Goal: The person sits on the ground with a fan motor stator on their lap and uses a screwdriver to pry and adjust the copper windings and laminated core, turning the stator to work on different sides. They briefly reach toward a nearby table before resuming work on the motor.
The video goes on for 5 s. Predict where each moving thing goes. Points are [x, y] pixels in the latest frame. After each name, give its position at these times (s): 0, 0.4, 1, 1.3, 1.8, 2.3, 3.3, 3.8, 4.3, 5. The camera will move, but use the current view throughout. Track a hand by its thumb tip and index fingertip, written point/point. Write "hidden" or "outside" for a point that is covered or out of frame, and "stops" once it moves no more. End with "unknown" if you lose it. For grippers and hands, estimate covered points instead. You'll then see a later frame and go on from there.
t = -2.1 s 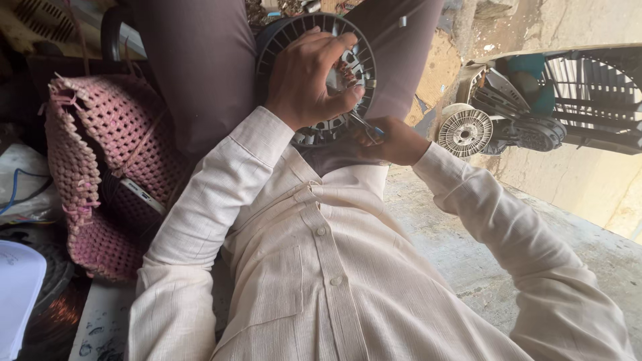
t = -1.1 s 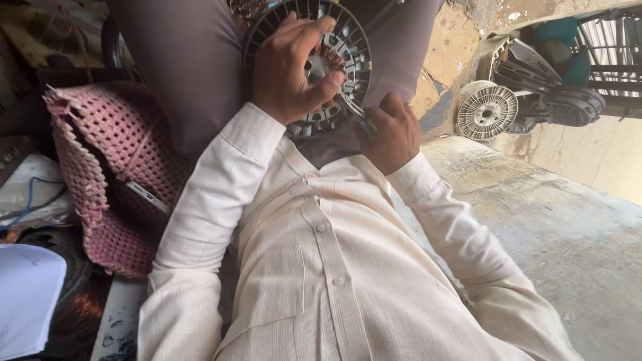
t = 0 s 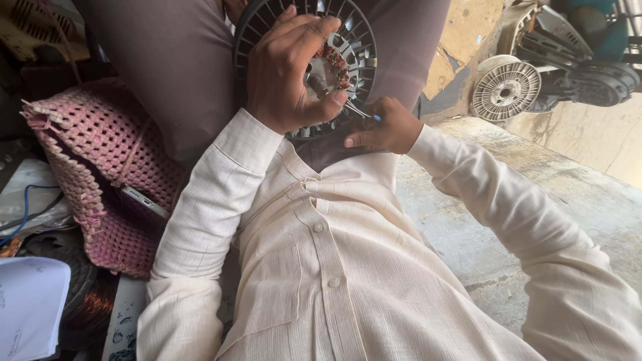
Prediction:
small blue-handled metal pliers: [365, 115] [361, 110] [367, 115] [367, 115] [342, 79] [371, 116] [367, 106] [366, 113] [359, 108] [362, 106]
left hand: [346, 93]/[332, 20] [340, 84]/[329, 16] [338, 82]/[326, 17] [342, 82]/[330, 17] [344, 83]/[325, 1] [344, 83]/outside [345, 80]/[316, 10] [340, 79]/[318, 8] [344, 73]/[335, 13] [352, 76]/[336, 15]
right hand: [349, 143]/[358, 132] [348, 126]/[362, 117] [375, 130]/[377, 126] [381, 125]/[382, 130] [344, 94]/[345, 91] [383, 117]/[396, 125] [366, 111]/[362, 124] [374, 116]/[387, 127] [364, 112]/[377, 115] [361, 115]/[368, 113]

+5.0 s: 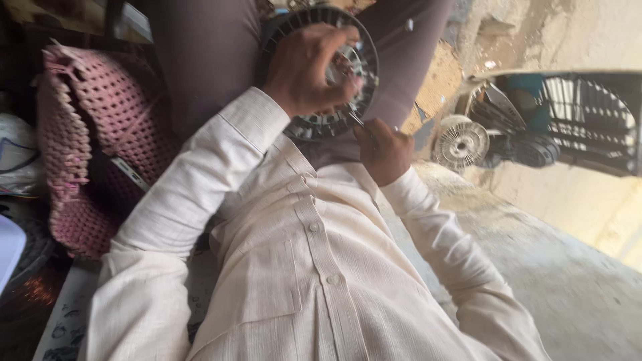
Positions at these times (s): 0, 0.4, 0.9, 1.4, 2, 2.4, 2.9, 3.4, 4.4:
small blue-handled metal pliers: [359, 121] [366, 131] [358, 136] [358, 135] [363, 130] [363, 121] [360, 126] [362, 125] [371, 129]
right hand: [357, 129]/[363, 128] [351, 155]/[348, 129] [340, 149]/[348, 142] [356, 144]/[365, 132] [370, 140]/[366, 144] [369, 122]/[372, 123] [361, 130]/[367, 129] [367, 129]/[374, 130] [354, 153]/[348, 138]

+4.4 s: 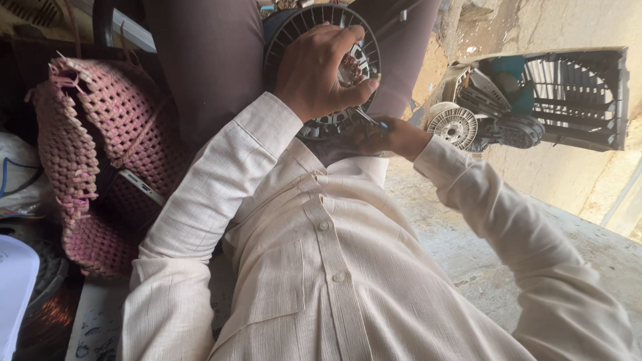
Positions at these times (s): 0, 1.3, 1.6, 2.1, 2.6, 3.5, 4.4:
round motor stator with copper windings: [333, 78] [342, 80] [344, 79] [345, 77] [340, 79] [335, 72] [347, 80]
small blue-handled metal pliers: [373, 121] [358, 125] [352, 131] [369, 130] [365, 121] [369, 109] [358, 125]
left hand: [375, 83]/[357, 37] [366, 88]/[350, 36] [366, 89]/[352, 37] [363, 83]/[349, 35] [362, 82]/[348, 34] [367, 78]/[352, 35] [370, 86]/[354, 37]
right hand: [358, 146]/[350, 132] [355, 137]/[350, 133] [339, 139]/[349, 131] [367, 137]/[372, 127] [377, 123]/[372, 125] [363, 116]/[365, 116] [336, 131]/[360, 124]

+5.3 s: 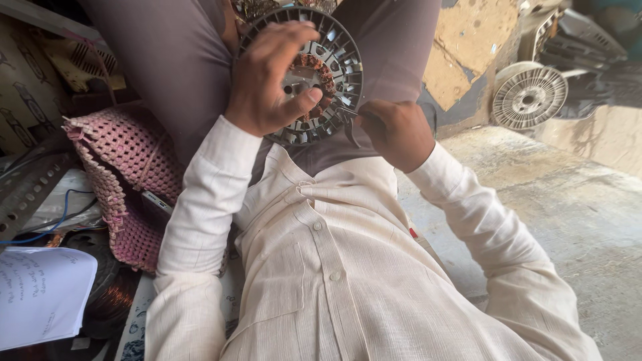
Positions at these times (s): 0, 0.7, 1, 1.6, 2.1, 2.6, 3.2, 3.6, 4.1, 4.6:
small blue-handled metal pliers: [353, 118] [353, 112] [360, 122] [365, 122] [355, 124] [359, 119] [346, 116] [358, 119] [368, 120] [362, 123]
left hand: [319, 93]/[312, 36] [322, 82]/[313, 44] [327, 89]/[316, 45] [329, 97]/[318, 45] [314, 97]/[310, 45] [316, 92]/[312, 43] [319, 89]/[309, 51] [335, 96]/[317, 50] [329, 92]/[315, 51] [325, 101]/[312, 56]
right hand: [362, 118]/[360, 116] [353, 117]/[358, 116] [357, 130]/[372, 109] [359, 152]/[361, 137] [346, 134]/[354, 128] [367, 129]/[364, 119] [353, 121]/[356, 119] [361, 120]/[358, 118] [356, 144]/[361, 114] [348, 143]/[350, 127]

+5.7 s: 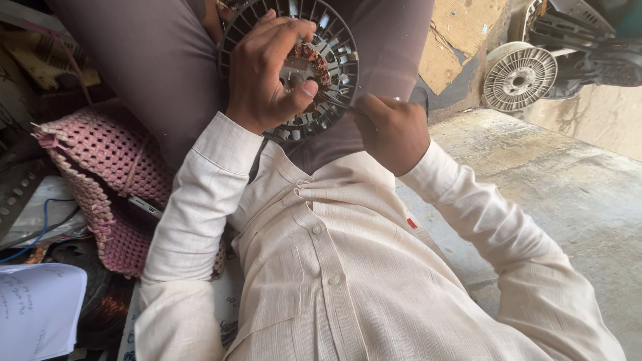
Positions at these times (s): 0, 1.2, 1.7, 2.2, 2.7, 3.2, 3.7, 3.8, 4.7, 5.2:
round motor stator with copper windings: [299, 79] [298, 79] [303, 77] [300, 80] [293, 95] [307, 87] [305, 75] [290, 81] [300, 81] [300, 74]
left hand: [316, 84]/[309, 34] [310, 84]/[307, 28] outside [290, 2]/outside [279, 71]/[275, 29] [241, 96]/[261, 116] [220, 97]/[245, 77] [222, 94]/[241, 69] [324, 129]/[306, 36] [315, 117]/[307, 32]

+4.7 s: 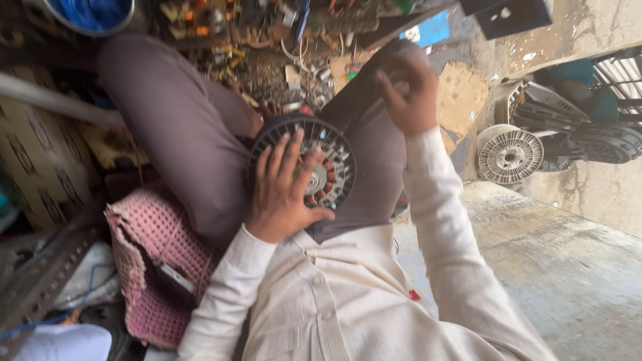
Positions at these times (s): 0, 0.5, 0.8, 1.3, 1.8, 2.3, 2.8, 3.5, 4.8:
screwdriver with green handle and yellow shaft: hidden outside [441, 62] [411, 150] [403, 123] [403, 121] [408, 121] [409, 122] [384, 130]
left hand: [331, 215]/[317, 148] [324, 203]/[318, 144] [321, 204]/[321, 142] [332, 208]/[317, 150] [333, 213]/[319, 149] [327, 212]/[319, 149] [329, 212]/[319, 150] [329, 211]/[319, 151] [326, 205]/[316, 148]
right hand: [376, 72]/[384, 54] [402, 11]/outside [467, 99]/[463, 87] [484, 102]/[460, 112] [492, 79]/[445, 97] [496, 82]/[447, 106] [505, 88]/[455, 110] [512, 88]/[457, 112] [473, 97]/[433, 113]

